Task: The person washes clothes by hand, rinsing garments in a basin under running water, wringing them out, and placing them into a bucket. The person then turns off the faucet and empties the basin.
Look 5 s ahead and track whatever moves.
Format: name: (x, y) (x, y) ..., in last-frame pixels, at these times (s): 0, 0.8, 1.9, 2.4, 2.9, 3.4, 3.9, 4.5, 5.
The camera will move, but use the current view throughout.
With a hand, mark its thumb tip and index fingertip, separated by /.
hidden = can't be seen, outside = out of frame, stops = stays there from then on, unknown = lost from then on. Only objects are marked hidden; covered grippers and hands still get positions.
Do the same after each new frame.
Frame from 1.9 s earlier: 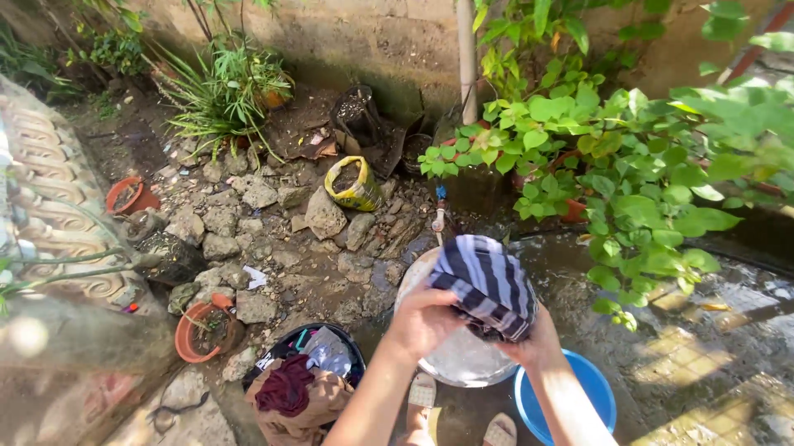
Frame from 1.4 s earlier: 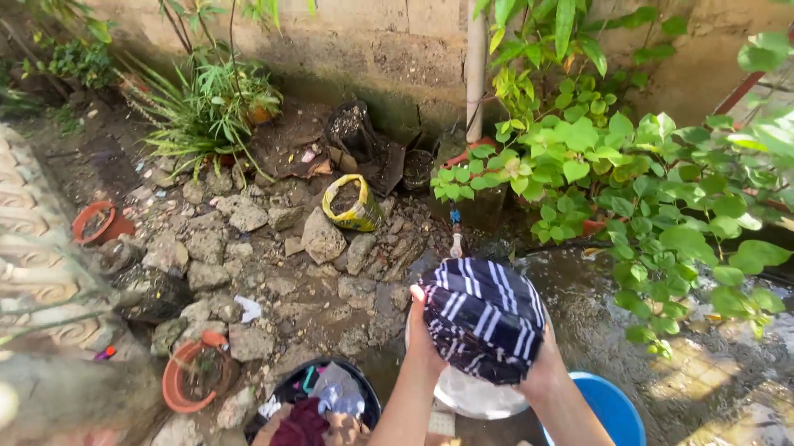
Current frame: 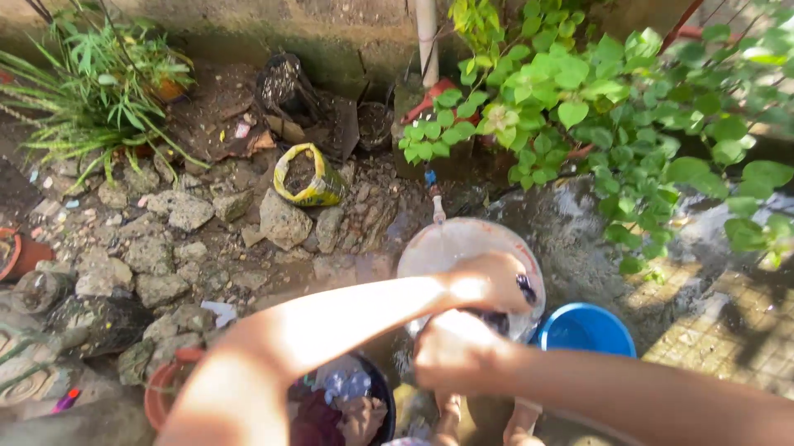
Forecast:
navy garment with white stripes: (499, 312) (461, 323) (304, 445) (305, 433) (303, 426) stops
faucet knob with blue cap: (439, 218) (439, 218) (439, 218) (439, 218) (439, 218) (427, 208) (436, 208) (429, 214) (424, 208)
left hand: (525, 290)/(517, 281) (393, 353)/(393, 344) outside outside (321, 427)/(298, 399) (350, 392)/(333, 375) (402, 333)/(384, 312) (401, 375)/(388, 361) (407, 378)/(377, 357)
right hand: (453, 390)/(453, 377) (485, 308)/(488, 304) outside/(246, 444) outside/(295, 432) (372, 326)/(369, 303) (420, 208)/(433, 210) (425, 207)/(426, 219) (425, 209)/(428, 218) (415, 217)/(422, 204)

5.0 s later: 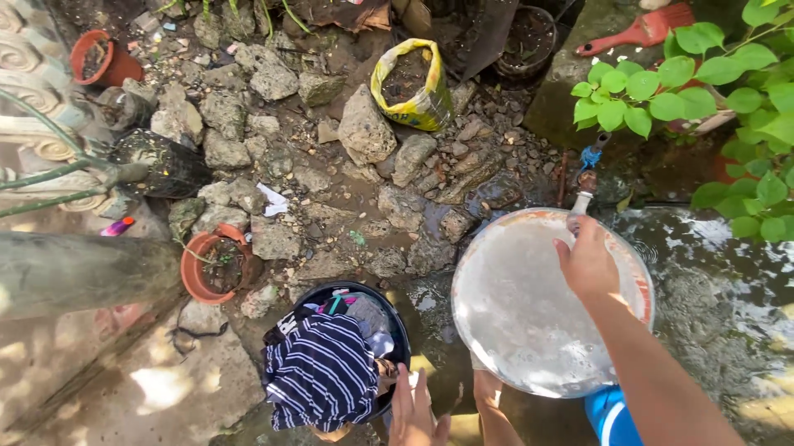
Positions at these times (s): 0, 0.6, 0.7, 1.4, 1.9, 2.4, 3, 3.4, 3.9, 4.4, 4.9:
faucet knob with blue cap: (576, 224) (580, 239) (577, 246) (574, 219) (578, 233) (600, 223) (606, 247) (591, 229) stops
left hand: (447, 418)/(423, 373) (441, 387)/(429, 364) (441, 388)/(431, 368) (453, 379)/(435, 341) (470, 397)/(457, 368) (458, 410)/(446, 386) (456, 401)/(445, 379) (456, 392)/(441, 361) (451, 361)/(437, 331) (443, 322)/(433, 312) (478, 295)/(453, 276)
right hand: (561, 237)/(580, 222) (581, 239)/(601, 252) (585, 246)/(588, 262) (575, 225)/(596, 224) (568, 246)/(593, 239) (602, 230)/(618, 235) (614, 244)/(604, 262) (628, 317)/(592, 311) (569, 384)/(571, 388) (615, 373)/(622, 374) (626, 323)/(663, 317)

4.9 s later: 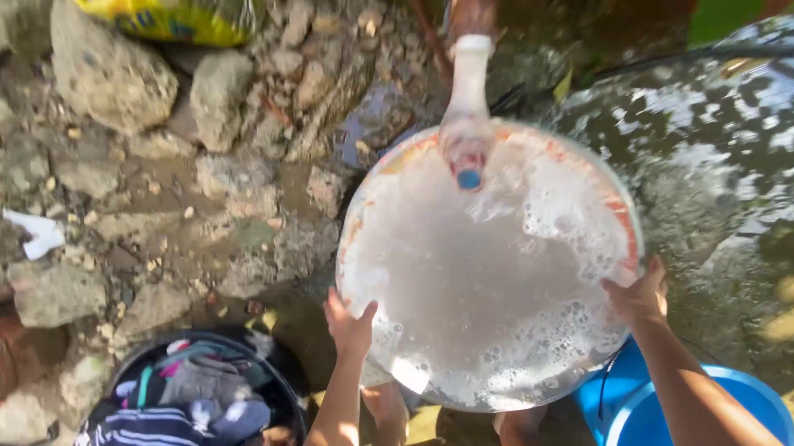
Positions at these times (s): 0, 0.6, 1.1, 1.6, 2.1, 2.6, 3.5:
large worn metal basin: (490, 264) (513, 291) (460, 330) (214, 388) outside outside outside
left hand: (373, 309)/(329, 291) (353, 303)/(350, 311) (301, 350)/(298, 366) outside outside outside outside
right hand: (601, 283)/(653, 258) (661, 297)/(680, 301) (644, 298)/(664, 303) (574, 274)/(602, 278) (348, 178)/(394, 192) outside outside

